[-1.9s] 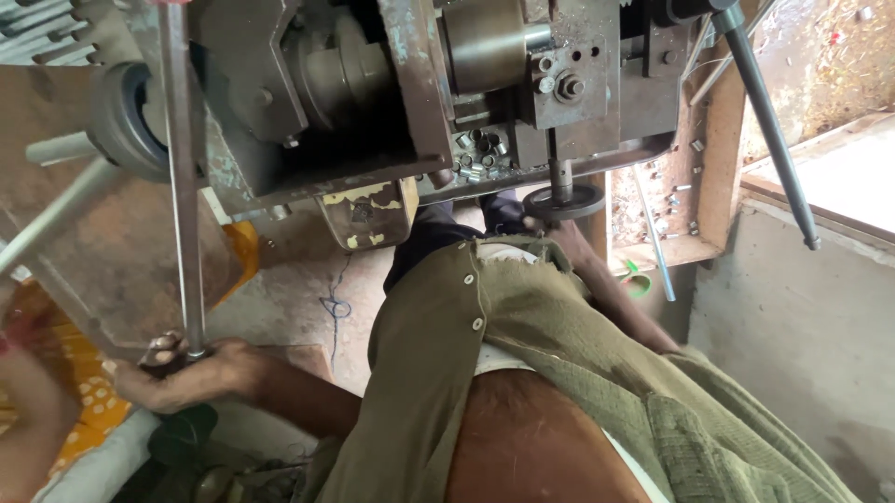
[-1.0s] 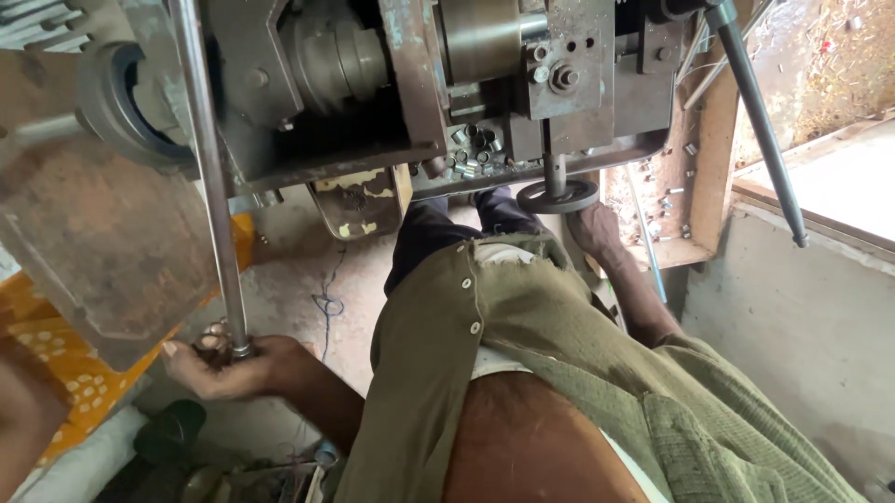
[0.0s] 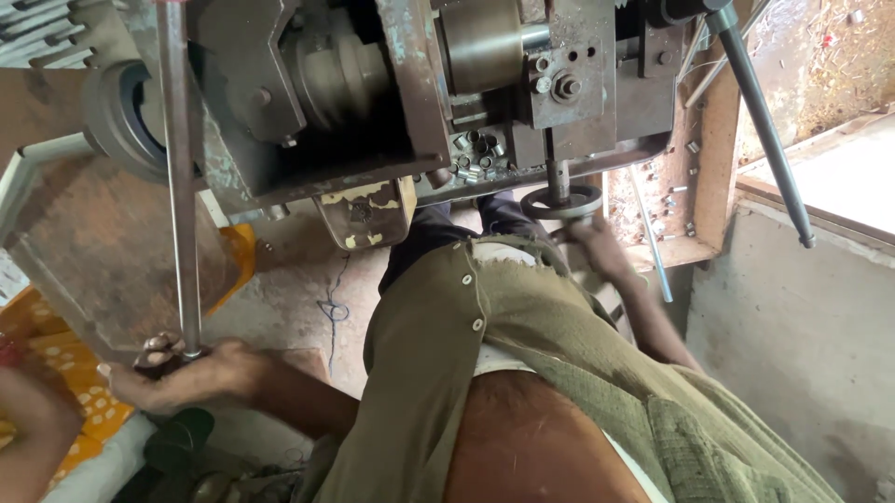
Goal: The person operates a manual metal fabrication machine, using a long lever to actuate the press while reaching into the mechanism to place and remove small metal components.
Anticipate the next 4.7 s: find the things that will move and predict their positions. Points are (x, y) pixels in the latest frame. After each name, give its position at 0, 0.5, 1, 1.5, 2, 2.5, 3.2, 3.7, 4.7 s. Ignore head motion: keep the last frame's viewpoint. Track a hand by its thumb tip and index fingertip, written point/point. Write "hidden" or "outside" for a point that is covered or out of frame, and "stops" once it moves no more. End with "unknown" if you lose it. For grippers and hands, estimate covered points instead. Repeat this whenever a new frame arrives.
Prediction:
long steel lever: (180, 175) (191, 183) (178, 177) (183, 173) (206, 186) (204, 180) (182, 180) stops
left hand: (121, 392)/(107, 356) (139, 387)/(114, 366) (133, 357)/(97, 346) (172, 339)/(119, 369) (190, 343)/(138, 375) (202, 347)/(163, 371) (178, 343)/(119, 377) (189, 333)/(124, 371) (173, 368)/(122, 369)
right hand: (573, 229)/(565, 230) (603, 195)/(572, 220) (624, 187)/(592, 227) (630, 180)/(597, 220) (538, 203)/(538, 206) (570, 211)/(568, 200) (550, 211)/(546, 197) (626, 189)/(592, 227) (533, 204)/(527, 202)

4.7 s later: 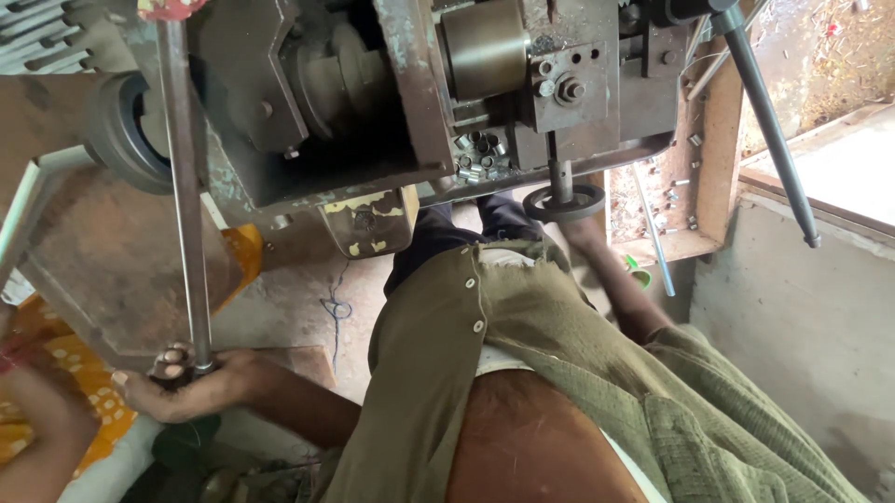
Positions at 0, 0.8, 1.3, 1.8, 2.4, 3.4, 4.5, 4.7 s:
left hand: (179, 373)/(130, 375) (181, 349)/(127, 386) (179, 336)/(126, 382) (174, 352)/(130, 380) (192, 334)/(136, 373) (180, 335)/(131, 380) (192, 330)/(139, 376) (189, 352)/(141, 374)
right hand: (538, 206)/(532, 203) (550, 230)/(543, 224) (609, 202)/(581, 217) (635, 190)/(601, 229) (527, 210)/(527, 215) (586, 213)/(578, 208) (638, 180)/(601, 214) (599, 202)/(582, 208)

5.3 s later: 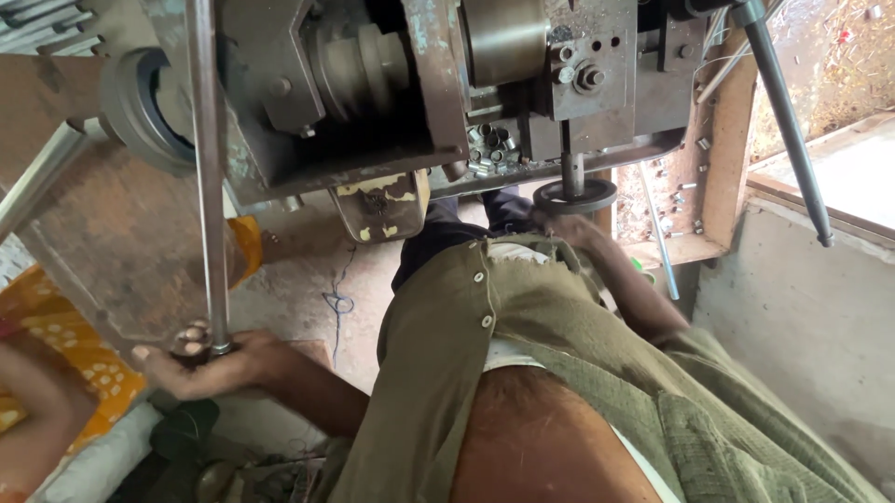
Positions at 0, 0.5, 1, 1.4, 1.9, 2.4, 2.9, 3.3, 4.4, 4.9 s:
long steel lever: (211, 170) (234, 173) (200, 168) (200, 170) (202, 170) (205, 174) (205, 173) (200, 172) stops
left hand: (193, 331)/(150, 360) (232, 334)/(205, 355) (215, 343)/(138, 359) (208, 344)/(139, 360) (194, 336)/(135, 357) (213, 339)/(141, 358) (199, 326)/(153, 362) (210, 335)/(138, 361) (193, 323)/(134, 360) (202, 329)/(136, 358)
right hand: (539, 213)/(531, 204) (527, 207)/(534, 212) (586, 206)/(582, 199) (631, 187)/(597, 187) (640, 184)/(595, 210) (537, 214)/(534, 219) (537, 216)/(533, 216) (549, 218)/(541, 209) (641, 183)/(608, 219) (524, 206)/(526, 210)

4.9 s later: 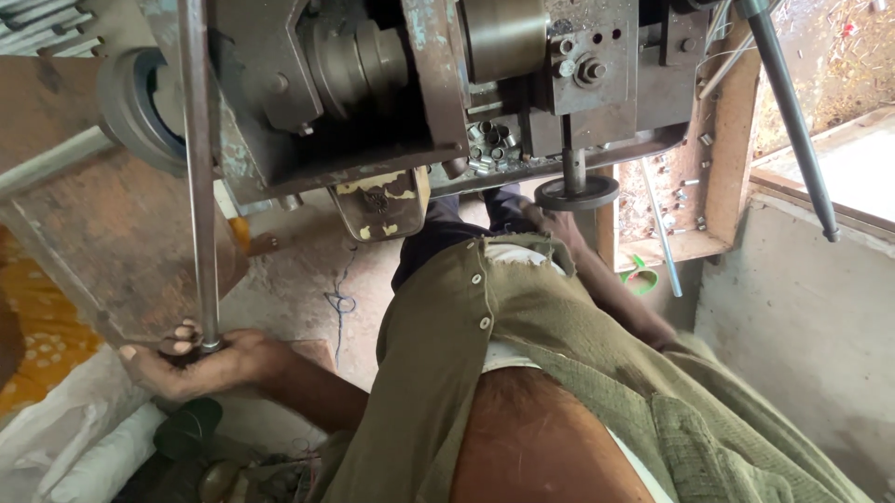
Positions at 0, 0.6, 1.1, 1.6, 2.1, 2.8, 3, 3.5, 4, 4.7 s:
long steel lever: (200, 168) (222, 170) (201, 166) (203, 166) (203, 168) (205, 165) (217, 165) (197, 166) (199, 166) (210, 169)
left hand: (205, 326)/(140, 354) (202, 343)/(170, 354) (233, 338)/(142, 349) (214, 323)/(138, 349) (196, 315)/(141, 349) (211, 321)/(147, 350) (207, 324)/(174, 352) (207, 322)/(133, 356) (209, 321)/(136, 354) (195, 317)/(142, 350)
right hand: (528, 203)/(530, 207) (562, 196)/(550, 194) (571, 207)/(568, 197) (645, 178)/(599, 187) (646, 175)/(606, 207) (549, 214)/(543, 218) (567, 193)/(554, 188) (570, 200)/(569, 193) (642, 179)/(597, 199) (552, 206)/(551, 209)

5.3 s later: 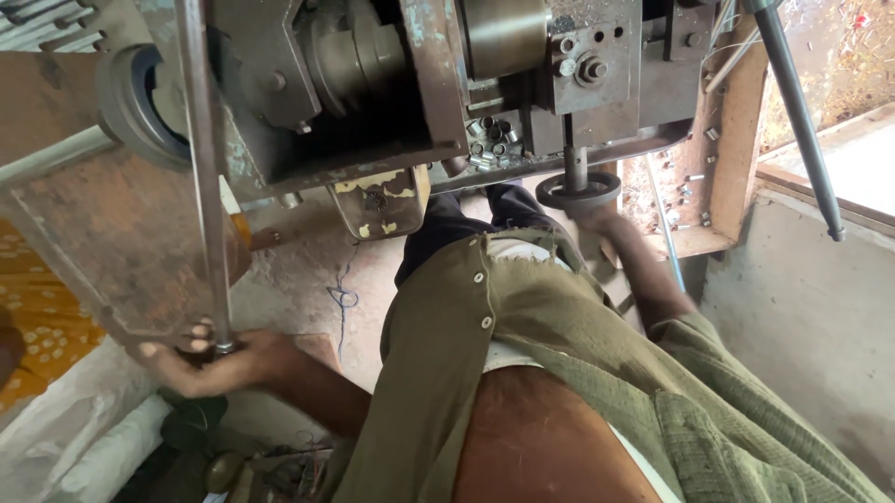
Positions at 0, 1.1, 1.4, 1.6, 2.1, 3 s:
left hand: (205, 324)/(156, 357) (206, 317)/(141, 352) stops
right hand: (555, 199)/(562, 199) (644, 174)/(600, 181) (649, 173)/(606, 206) (649, 172)/(610, 207) (579, 187)/(572, 196) (600, 204)/(588, 208)

